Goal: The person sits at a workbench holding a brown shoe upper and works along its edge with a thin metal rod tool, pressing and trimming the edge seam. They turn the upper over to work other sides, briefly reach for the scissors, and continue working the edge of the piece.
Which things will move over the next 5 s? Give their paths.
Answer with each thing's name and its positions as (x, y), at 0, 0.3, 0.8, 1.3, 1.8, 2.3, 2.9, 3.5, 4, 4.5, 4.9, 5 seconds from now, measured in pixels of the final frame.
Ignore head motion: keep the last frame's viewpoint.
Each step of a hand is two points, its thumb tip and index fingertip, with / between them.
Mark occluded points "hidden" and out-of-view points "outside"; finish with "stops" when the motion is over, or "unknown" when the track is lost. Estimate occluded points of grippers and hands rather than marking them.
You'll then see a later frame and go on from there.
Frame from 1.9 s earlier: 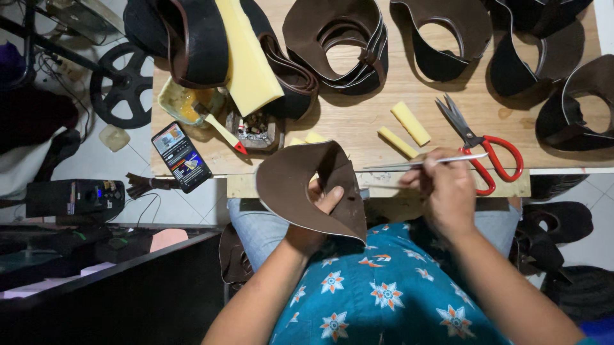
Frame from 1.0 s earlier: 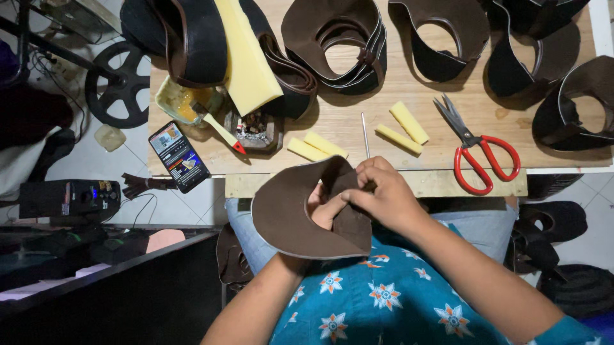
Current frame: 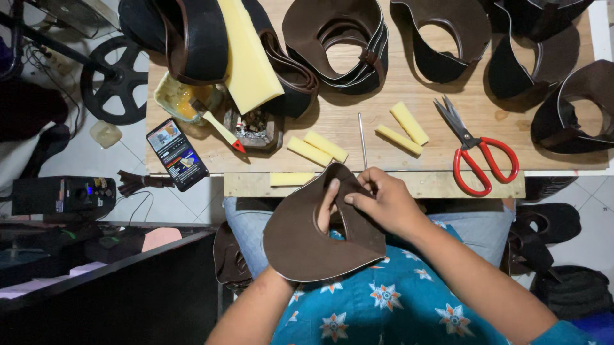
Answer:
brown and black shoe upper: (321, 232) (323, 236) (328, 235) (342, 248) (347, 246) (350, 254) (353, 256) (354, 246) (347, 257) (343, 246) stops
left hand: (349, 202)/(340, 182) (337, 182)/(345, 186) (344, 188)/(348, 185) (343, 191)/(349, 186) (336, 189)/(337, 181) (341, 190)/(337, 183) (344, 195)/(341, 185) (340, 193)/(335, 188) (346, 193)/(340, 183) (337, 185)/(340, 182) (337, 187)/(344, 189) (341, 188)/(348, 187)
right hand: (349, 199)/(360, 188) (346, 194)/(350, 188) (353, 186)/(355, 183) (353, 198)/(355, 183) (360, 199)/(367, 179) (356, 206)/(359, 197) (356, 195)/(362, 191) (365, 189)/(365, 188) (356, 197)/(363, 189) (353, 202)/(358, 180) (348, 193)/(352, 183) (349, 190)/(355, 182)

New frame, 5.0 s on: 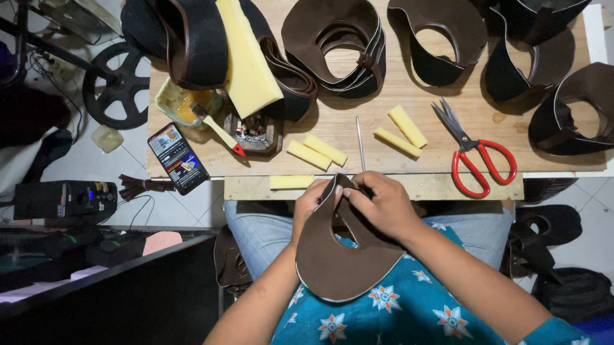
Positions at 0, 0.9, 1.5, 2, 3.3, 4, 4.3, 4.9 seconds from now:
brown and black shoe upper: (343, 249) (358, 268) (351, 271) (355, 263) (368, 124) (394, 151) (385, 208) (306, 201)
left hand: (340, 191)/(347, 189) (354, 211)/(353, 200) (341, 205)/(336, 192) (348, 206)/(336, 187) (344, 175)/(345, 166) (355, 204)/(355, 169) (346, 200)/(359, 184) (348, 184)/(340, 193)
right hand: (348, 192)/(355, 185) (358, 202)/(358, 193) (358, 204)/(357, 195) (356, 210)/(358, 204) (368, 168)/(368, 153) (381, 170)/(378, 155) (376, 186)/(377, 150) (366, 193)/(363, 185)

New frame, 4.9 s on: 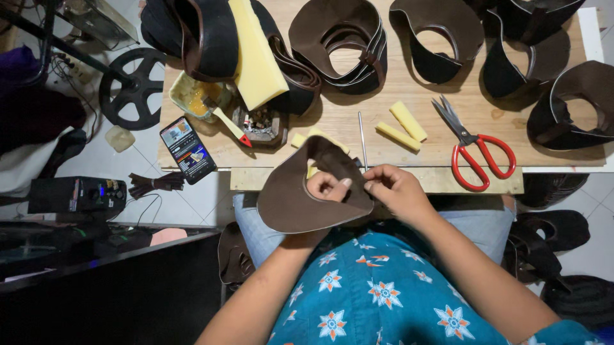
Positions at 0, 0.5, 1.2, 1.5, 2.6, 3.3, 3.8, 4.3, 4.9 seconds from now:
brown and black shoe upper: (309, 194) (330, 219) (334, 231) (329, 233) (329, 230) (325, 230) stops
thin metal rod: (363, 141) (363, 141) (363, 141) (363, 141) (363, 141) (361, 137) (361, 131) (385, 169) (385, 171)
left hand: (350, 177)/(343, 186) (361, 202)/(359, 183) (351, 188)/(352, 192) (349, 191)/(345, 196) (361, 190)/(353, 197) (350, 190)/(346, 197) (348, 205)/(340, 196) (339, 189)/(330, 196) (342, 187)/(335, 193)
right hand: (367, 187)/(365, 180) (366, 198)/(360, 188) (361, 189)/(359, 180) (366, 184)/(365, 177) (362, 183)/(365, 170) (369, 165)/(375, 154) (370, 167)/(371, 155) (366, 186)/(365, 180) (368, 188)/(368, 182)

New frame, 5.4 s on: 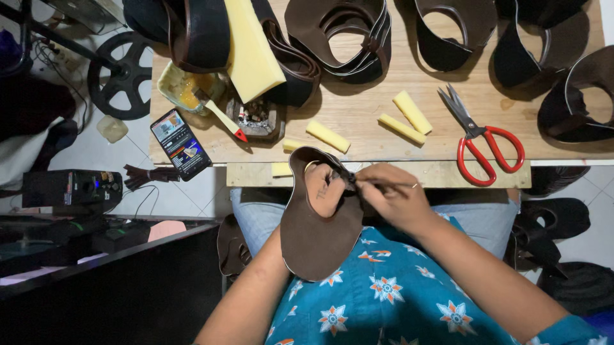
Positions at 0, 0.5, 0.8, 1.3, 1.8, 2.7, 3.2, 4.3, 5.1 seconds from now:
brown and black shoe upper: (320, 222) (319, 221) (316, 220) (316, 217) (322, 215) (329, 223) (341, 231) (344, 244) (358, 235)
thin metal rod: (387, 183) (381, 189) (391, 182) (382, 200) (390, 186) (414, 146) (380, 132) (353, 132) (353, 132)
left hand: (341, 181)/(332, 188) (349, 204)/(343, 197) (348, 200)/(344, 194) (349, 201)/(348, 192) (341, 171)/(346, 177) (347, 169)/(354, 167) (340, 175)/(339, 173) (340, 178)/(342, 178) (354, 192)/(354, 183)
right hand: (362, 185)/(362, 178) (359, 187)/(358, 180) (367, 187)/(368, 183) (361, 200)/(360, 194) (367, 188)/(368, 183) (401, 149)/(393, 153) (375, 157)/(389, 128) (359, 197)/(361, 192) (362, 186)/(363, 181)

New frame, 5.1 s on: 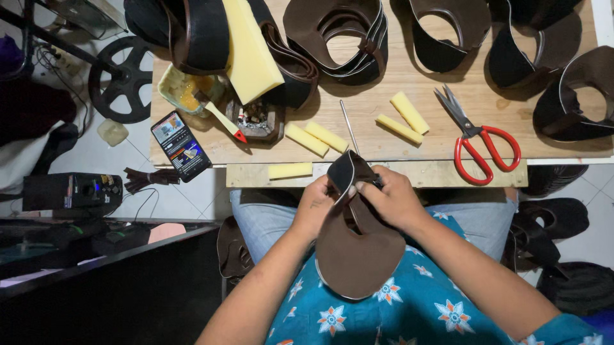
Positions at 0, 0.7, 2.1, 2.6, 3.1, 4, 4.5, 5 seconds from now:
brown and black shoe upper: (357, 235) (352, 228) (332, 224) (339, 211) (367, 199) (377, 120) (380, 131) (401, 141)
left hand: (353, 192)/(352, 183) (347, 188)/(342, 183) (346, 187)/(354, 177) (352, 192)/(350, 179) (350, 192)/(356, 191) (340, 136)/(342, 137) (331, 158)/(337, 141) (352, 190)/(340, 154)
right hand: (361, 186)/(361, 181) (359, 192)/(364, 185) (375, 175)/(377, 173) (365, 182)/(364, 178) (373, 178)/(372, 171) (378, 134)/(376, 125) (385, 144)/(380, 143) (406, 139)/(399, 135)

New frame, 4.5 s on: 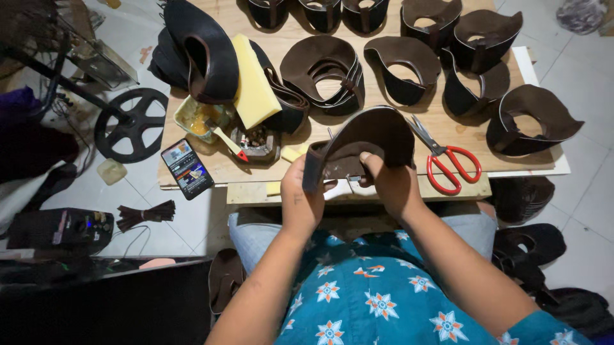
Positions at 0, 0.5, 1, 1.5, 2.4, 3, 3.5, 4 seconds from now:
brown and black shoe upper: (361, 146) (379, 156) (309, 252) (346, 259) (357, 262) (345, 259) (325, 265) (320, 265)
left hand: (321, 168)/(325, 153) (340, 196)/(328, 166) (341, 221)/(346, 202) (334, 216)/(329, 211) (337, 224)/(336, 206) (331, 209)/(331, 205) (332, 210)/(332, 199) (321, 212)/(321, 201)
right hand: (366, 157)/(362, 158) (384, 157)/(379, 155) (346, 173)/(342, 177) (342, 200)/(349, 208) (348, 203)/(350, 212) (359, 198)/(349, 190) (361, 198)/(349, 192) (351, 223)/(349, 203)

